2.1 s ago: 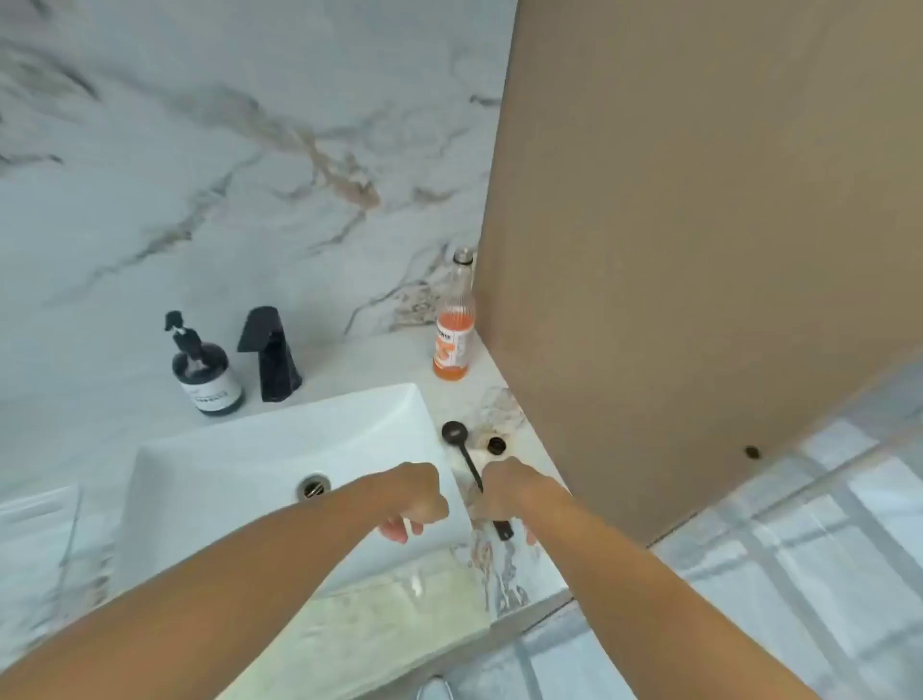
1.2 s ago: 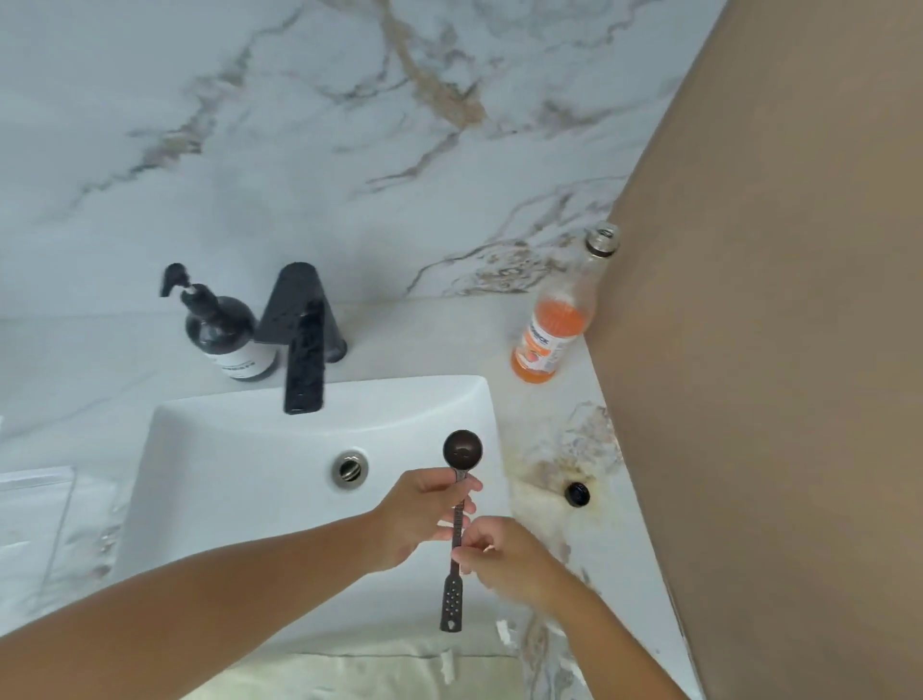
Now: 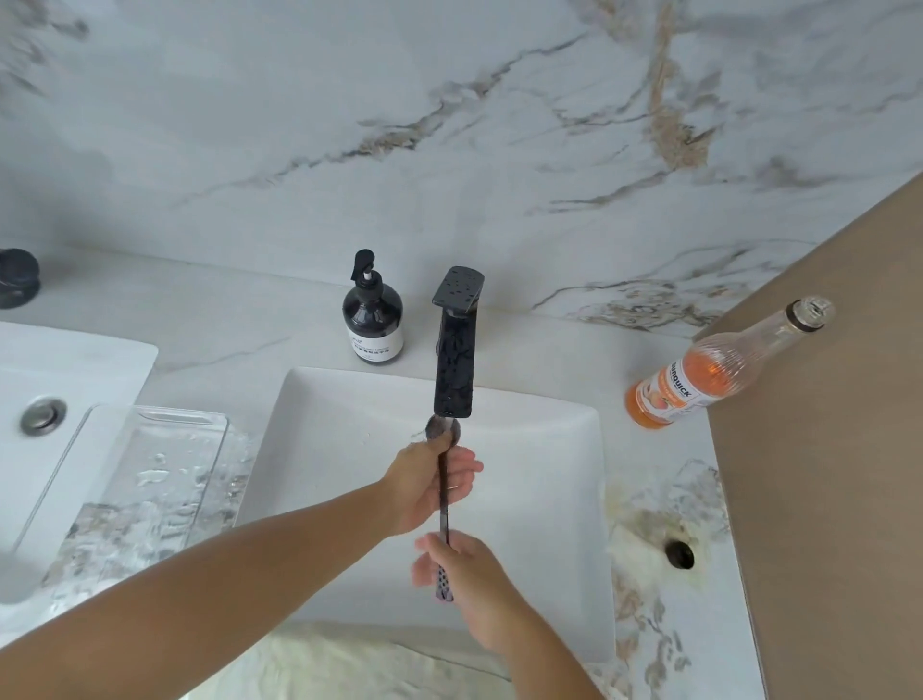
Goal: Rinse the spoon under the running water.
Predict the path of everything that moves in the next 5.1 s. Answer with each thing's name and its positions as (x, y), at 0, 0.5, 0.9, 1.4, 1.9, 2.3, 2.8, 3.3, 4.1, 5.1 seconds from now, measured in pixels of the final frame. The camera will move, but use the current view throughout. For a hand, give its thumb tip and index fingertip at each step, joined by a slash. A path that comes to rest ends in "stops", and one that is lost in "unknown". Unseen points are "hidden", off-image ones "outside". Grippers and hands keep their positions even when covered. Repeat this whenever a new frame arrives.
dark brown long-handled spoon: (444, 509) (458, 500) (468, 491) (463, 468) (496, 428) (501, 425) (493, 381) (473, 378) (485, 396) (407, 466)
left hand: (455, 438)/(468, 456) (452, 432)/(469, 420) (436, 439)/(457, 431) (432, 425)/(443, 429) (452, 417)/(463, 408) (453, 443)/(461, 444) (446, 448)/(469, 446) (446, 428)/(462, 444) (454, 419)/(469, 435) (333, 521)/(357, 513)
right hand: (427, 541)/(415, 557) (453, 485)/(473, 535) (464, 482)/(495, 525) (469, 477)/(484, 523) (508, 439)/(526, 452) (523, 417)/(551, 397) (479, 411)/(481, 367) (460, 411)/(474, 386) (459, 435)/(453, 424) (476, 405)/(475, 401)

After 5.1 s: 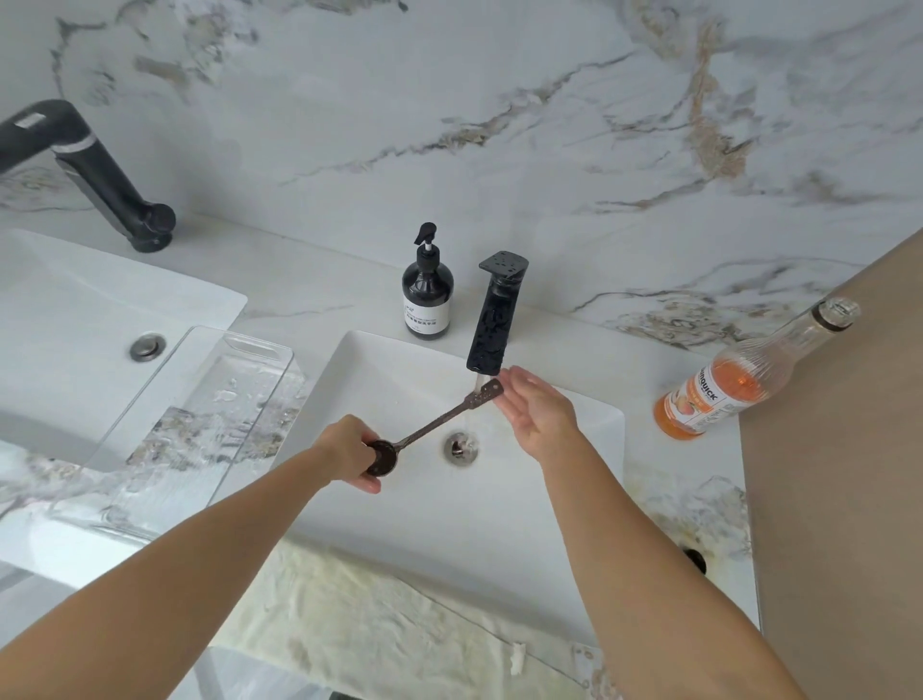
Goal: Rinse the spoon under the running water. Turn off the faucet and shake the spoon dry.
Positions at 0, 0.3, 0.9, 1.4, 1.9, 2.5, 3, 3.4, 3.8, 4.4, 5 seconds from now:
dark brown long-handled spoon: (434, 424) (430, 415) (507, 398) (523, 450) (519, 451) (526, 452) (524, 452) (503, 469) (503, 459) (484, 473) (449, 504)
left hand: (362, 460)/(383, 460) (366, 438)/(376, 435) (432, 388)/(439, 386) (480, 370)/(485, 392) (493, 378)/(493, 380) (488, 375)/(496, 373) (490, 377)/(504, 372) (484, 380)/(478, 382) (471, 358)/(476, 378) (492, 384)/(500, 384) (481, 404)/(469, 417)
right hand: (504, 376)/(503, 374) (499, 399)/(493, 388) (582, 425)/(580, 410) (573, 499)/(564, 492) (544, 502)/(538, 513) (563, 491)/(572, 518) (552, 496)/(557, 525) (524, 512)/(512, 532) (516, 490)/(505, 498) (524, 341)/(505, 292) (487, 490)/(444, 531)

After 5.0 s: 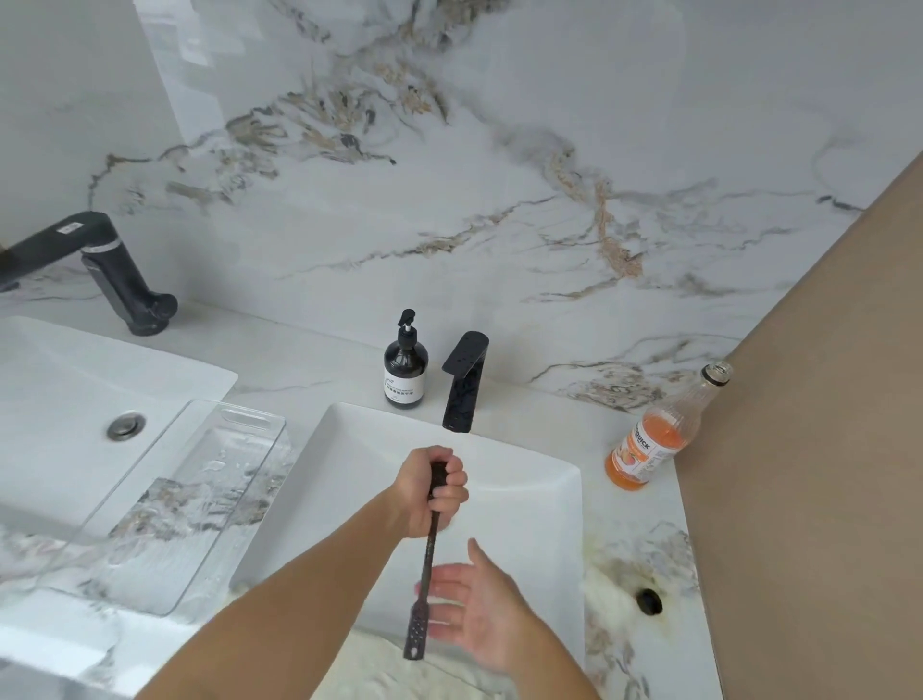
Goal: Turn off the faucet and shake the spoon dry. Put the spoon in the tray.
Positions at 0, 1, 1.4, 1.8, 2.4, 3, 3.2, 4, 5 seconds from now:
dark brown long-handled spoon: (430, 554) (514, 344) (505, 350) (453, 408) (383, 468) (383, 486) (381, 478) (194, 495) (184, 502)
left hand: (456, 459)/(446, 470) (584, 195)/(572, 261) (524, 204)/(529, 240) (502, 341)/(480, 335) (353, 424)/(332, 424) (352, 454)/(364, 429) (351, 441)/(360, 427) (209, 432)/(227, 436) (206, 468)/(194, 478)
right hand: (464, 540)/(425, 583) (491, 321)/(511, 390) (511, 384)/(484, 450) (443, 458)/(420, 473) (410, 492)/(412, 504) (404, 525)/(410, 528) (408, 522)/(397, 536) (158, 542)/(177, 529) (178, 531)/(165, 528)

